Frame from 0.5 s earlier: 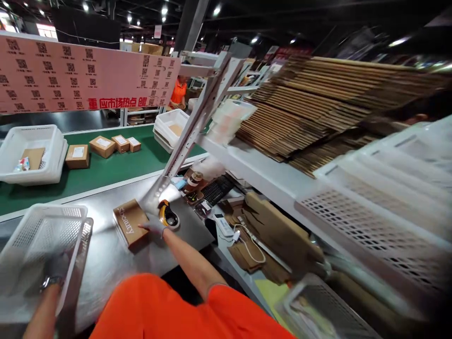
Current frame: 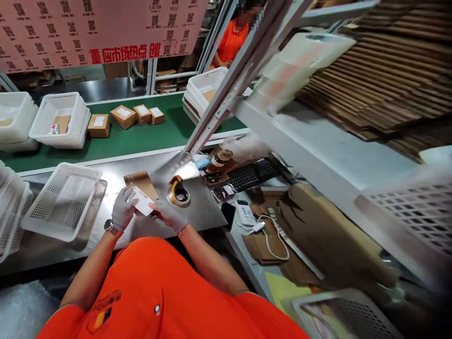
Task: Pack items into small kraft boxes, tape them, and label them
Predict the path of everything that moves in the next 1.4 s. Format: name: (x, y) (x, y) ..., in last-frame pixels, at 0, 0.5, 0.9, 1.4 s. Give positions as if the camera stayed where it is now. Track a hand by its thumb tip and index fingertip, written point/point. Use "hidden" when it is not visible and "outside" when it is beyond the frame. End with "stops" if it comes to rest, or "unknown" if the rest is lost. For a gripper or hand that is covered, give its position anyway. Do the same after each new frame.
left hand: (133, 205)/(138, 201) (161, 211)/(159, 213) (160, 211)/(158, 212) (157, 211)/(156, 213)

